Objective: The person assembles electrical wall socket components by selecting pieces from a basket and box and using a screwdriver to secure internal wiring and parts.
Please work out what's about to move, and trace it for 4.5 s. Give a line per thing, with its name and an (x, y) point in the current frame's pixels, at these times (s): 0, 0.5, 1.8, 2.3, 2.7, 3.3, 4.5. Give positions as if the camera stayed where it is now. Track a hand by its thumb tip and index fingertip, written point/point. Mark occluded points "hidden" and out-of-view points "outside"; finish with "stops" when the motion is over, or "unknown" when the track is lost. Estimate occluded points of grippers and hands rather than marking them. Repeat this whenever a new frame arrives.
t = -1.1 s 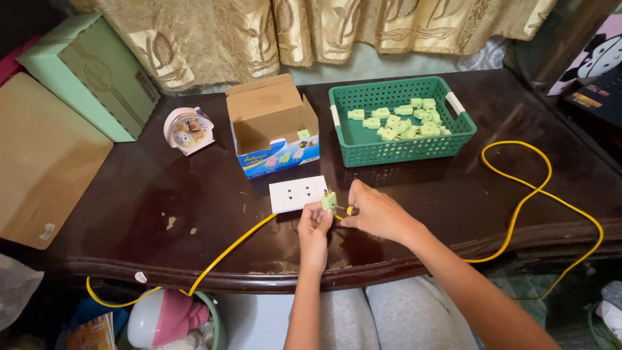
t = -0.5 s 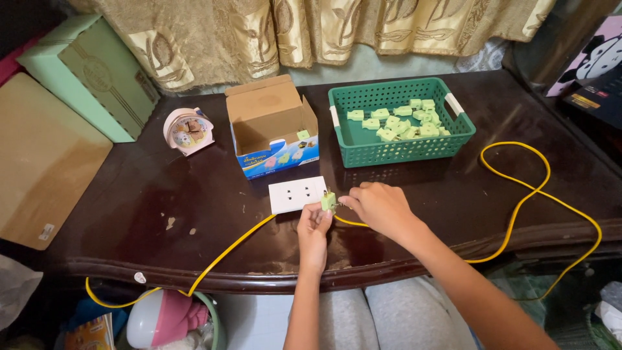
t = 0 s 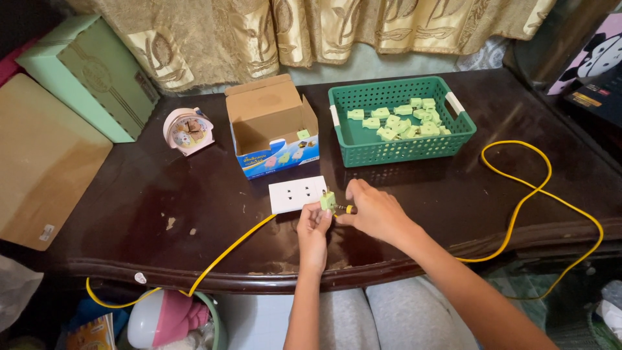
red and yellow screwdriver: (351, 209) (340, 206) (340, 213) (348, 217) (351, 227) (338, 227) (344, 242)
right hand: (340, 223)/(350, 201) (343, 204)/(359, 215) (342, 216)/(355, 222) (342, 222)/(353, 224) (342, 210)/(334, 227) (339, 215)/(332, 236) (338, 221)/(334, 223)

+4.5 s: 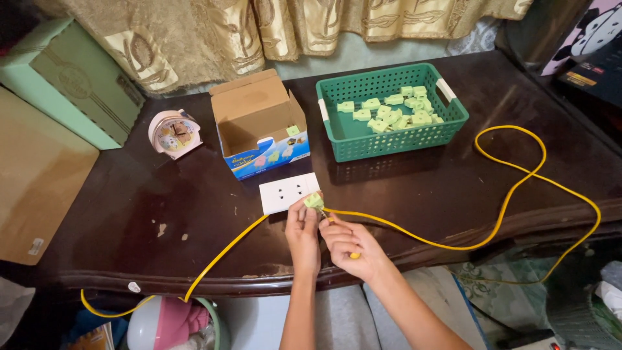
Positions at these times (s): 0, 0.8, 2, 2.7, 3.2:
light green electrical plug: (314, 201) (311, 190) (299, 183) stops
red and yellow screwdriver: (340, 236) (405, 179) (394, 181) stops
long yellow plug cable: (505, 202) (509, 202) (477, 186) stops
left hand: (313, 208)/(311, 194) (315, 196)/(299, 176) (310, 209)/(262, 181) stops
right hand: (334, 216)/(329, 218) (355, 182)/(366, 173) (292, 190)/(300, 183) (294, 200)/(301, 182) (293, 199)/(301, 184)

